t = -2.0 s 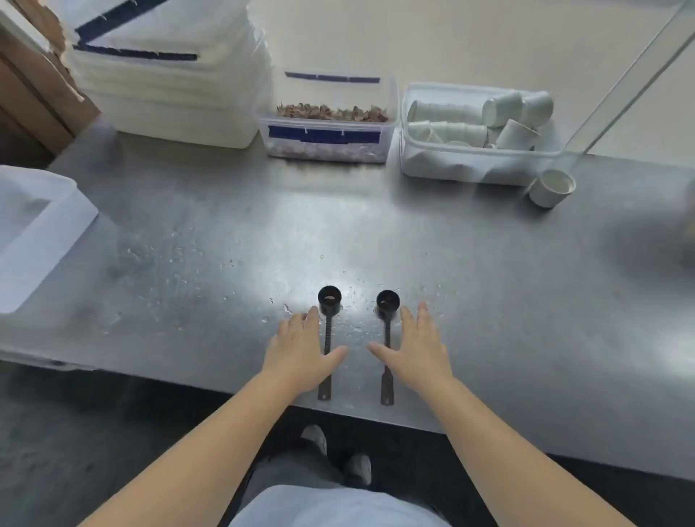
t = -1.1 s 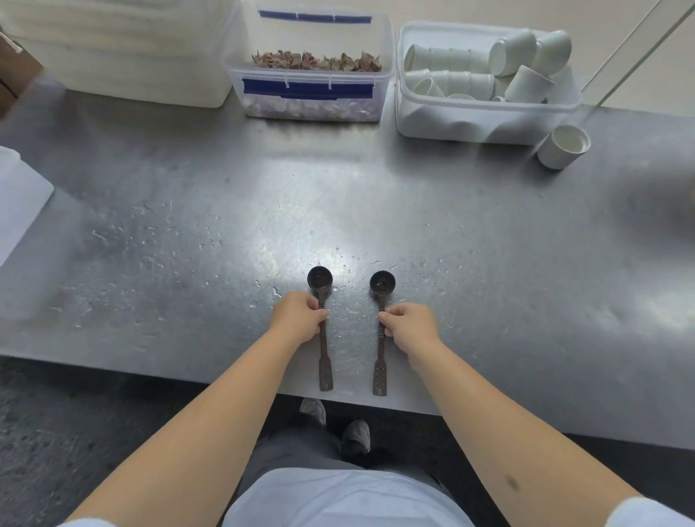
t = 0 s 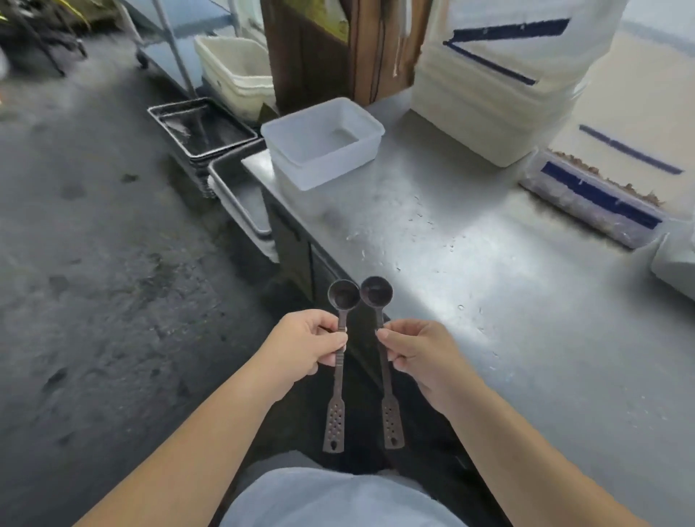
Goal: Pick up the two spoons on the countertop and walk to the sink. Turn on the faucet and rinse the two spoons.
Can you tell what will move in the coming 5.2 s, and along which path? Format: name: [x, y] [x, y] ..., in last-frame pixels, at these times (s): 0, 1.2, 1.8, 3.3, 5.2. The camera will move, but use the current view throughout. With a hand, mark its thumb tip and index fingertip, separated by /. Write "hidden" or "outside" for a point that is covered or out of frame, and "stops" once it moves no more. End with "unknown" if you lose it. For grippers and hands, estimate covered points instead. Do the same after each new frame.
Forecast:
dark brown long-handled measuring spoon: [340, 364] outside outside outside outside
dark brown long-handled measuring spoon: [384, 362] outside outside outside outside
left hand: [344, 337]/[347, 335] outside outside outside unknown
right hand: [375, 330]/[373, 335] outside outside outside unknown

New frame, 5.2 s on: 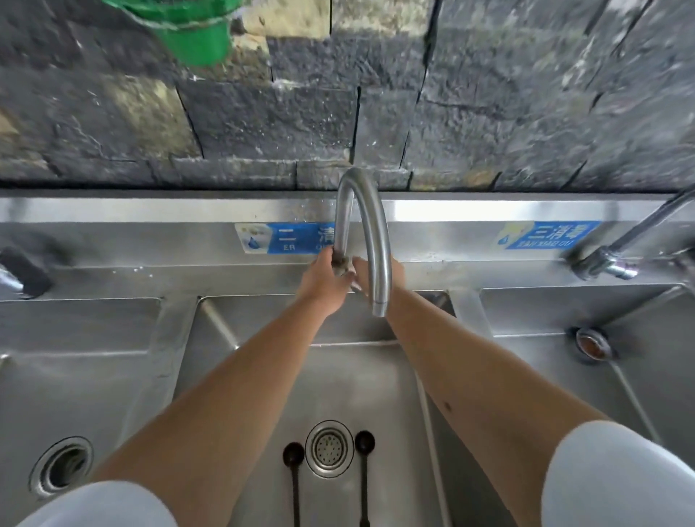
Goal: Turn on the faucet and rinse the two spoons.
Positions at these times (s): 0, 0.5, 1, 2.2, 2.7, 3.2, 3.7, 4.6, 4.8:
dark brown long-handled measuring spoon: [364, 486] [364, 486] [364, 486] [359, 490] outside [381, 518] [378, 471] [382, 457] [398, 518]
left hand: [350, 270]/[345, 255] [356, 263]/[339, 252] [348, 266]/[339, 250] [354, 497]/[367, 488] [352, 465]/[352, 456] [366, 437]/[370, 440] [376, 436]/[381, 440] [377, 424]/[383, 422] [386, 482]/[393, 480]

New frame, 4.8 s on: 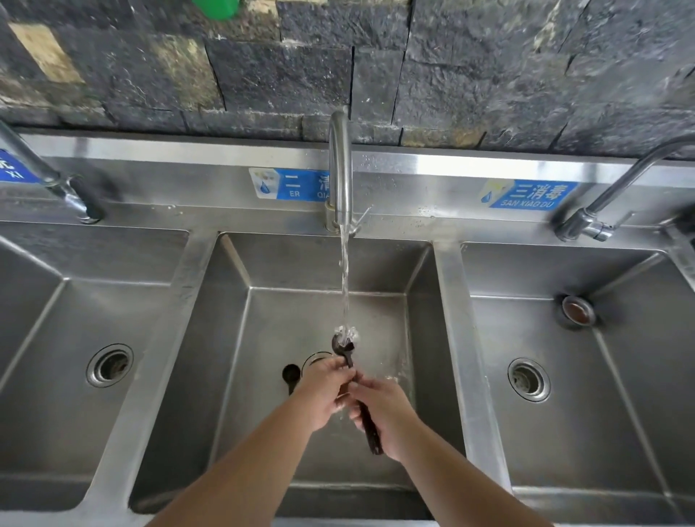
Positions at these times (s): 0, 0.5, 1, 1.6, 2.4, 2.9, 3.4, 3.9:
dark brown long-handled measuring spoon: [291, 385] [291, 385] [291, 385] [291, 385] [291, 385] [291, 385] [291, 385] [286, 407]
dark brown long-handled measuring spoon: [357, 393] [357, 413] [392, 419] [558, 414] [516, 436] [515, 423] stops
left hand: [354, 375]/[359, 372] [357, 390]/[362, 390] [395, 397]/[400, 392] [561, 405]/[573, 407] [520, 430]/[520, 427] [553, 370]/[532, 338] [346, 391]/[329, 360] [291, 405]/[286, 402]
right hand: [349, 394]/[343, 396] [354, 407]/[339, 407] [390, 420]/[378, 407] [561, 417]/[555, 417] [531, 442]/[525, 437] [541, 390]/[549, 367] [344, 393]/[358, 348] [297, 407]/[302, 404]

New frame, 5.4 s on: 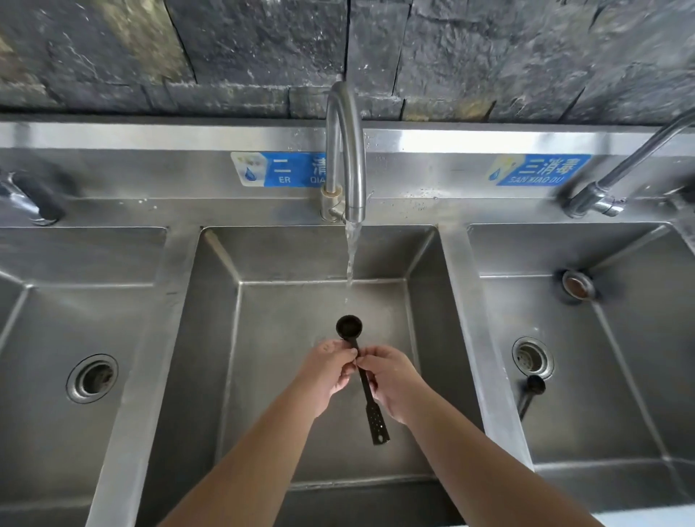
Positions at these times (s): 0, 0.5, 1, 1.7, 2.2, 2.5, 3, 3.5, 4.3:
dark brown long-handled measuring spoon: [363, 379] [364, 362] [364, 354] [352, 315] [329, 262] [350, 304] [362, 344] [347, 257] [407, 259]
left hand: [354, 357]/[359, 351] [349, 326]/[344, 306] [350, 313]/[353, 303] [350, 290]/[359, 295] [322, 250]/[331, 235] [342, 282]/[353, 277] [356, 323]/[366, 318] [342, 253]/[358, 252] [352, 270]/[358, 263]
right hand: [356, 366]/[351, 360] [359, 349]/[351, 345] [358, 339]/[352, 334] [345, 304]/[337, 301] [318, 248]/[309, 248] [339, 289]/[330, 289] [355, 329]/[342, 331] [345, 241]/[335, 242] [408, 253]/[407, 254]

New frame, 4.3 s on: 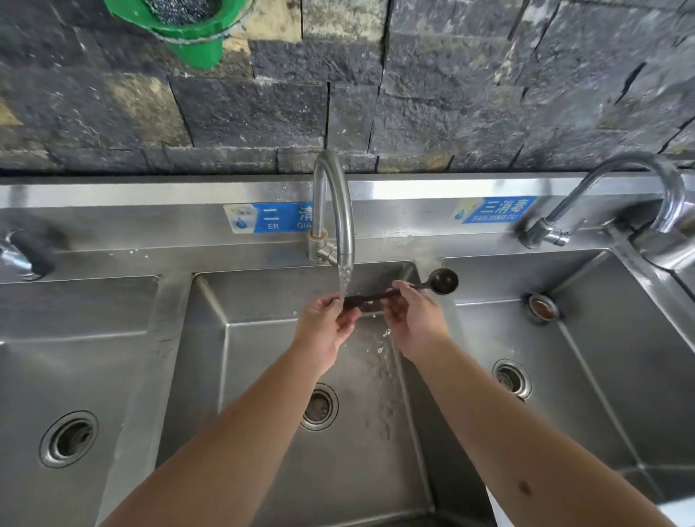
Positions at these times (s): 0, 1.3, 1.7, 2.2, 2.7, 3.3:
dark brown long-handled measuring spoon: [391, 293] [360, 399] [455, 410] [555, 386] [491, 422] [494, 420]
left hand: [342, 306]/[347, 300] [334, 430]/[344, 431] [443, 456]/[442, 443] [575, 399]/[579, 398] [499, 418]/[499, 419] [504, 402]/[497, 397]
right hand: [391, 288]/[390, 289] [358, 371]/[361, 378] [463, 386]/[460, 387] [562, 379]/[560, 377] [494, 412]/[494, 412] [506, 404]/[504, 407]

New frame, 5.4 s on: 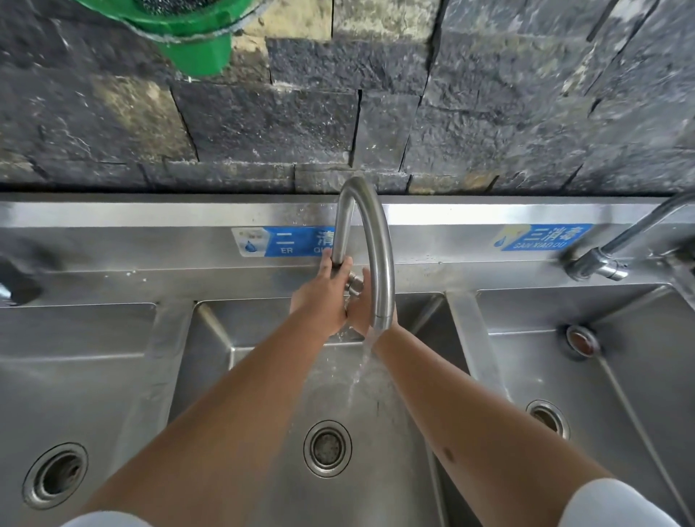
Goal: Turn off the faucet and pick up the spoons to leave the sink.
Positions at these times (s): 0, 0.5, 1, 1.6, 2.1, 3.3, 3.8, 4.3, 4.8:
dark brown long-handled measuring spoon: hidden hidden hidden [565, 503] [565, 503] [520, 470] [513, 483] [559, 470] [598, 510]
dark brown long-handled measuring spoon: [562, 497] [562, 497] [562, 497] [562, 497] [562, 497] [565, 492] [546, 496] [624, 498] outside
left hand: [338, 302]/[348, 256] [336, 303]/[350, 256] [339, 346]/[347, 291] [387, 492]/[378, 421] outside/[439, 453] [555, 493]/[524, 460] [528, 472]/[522, 475] [583, 454]/[585, 458] [636, 498]/[638, 505]

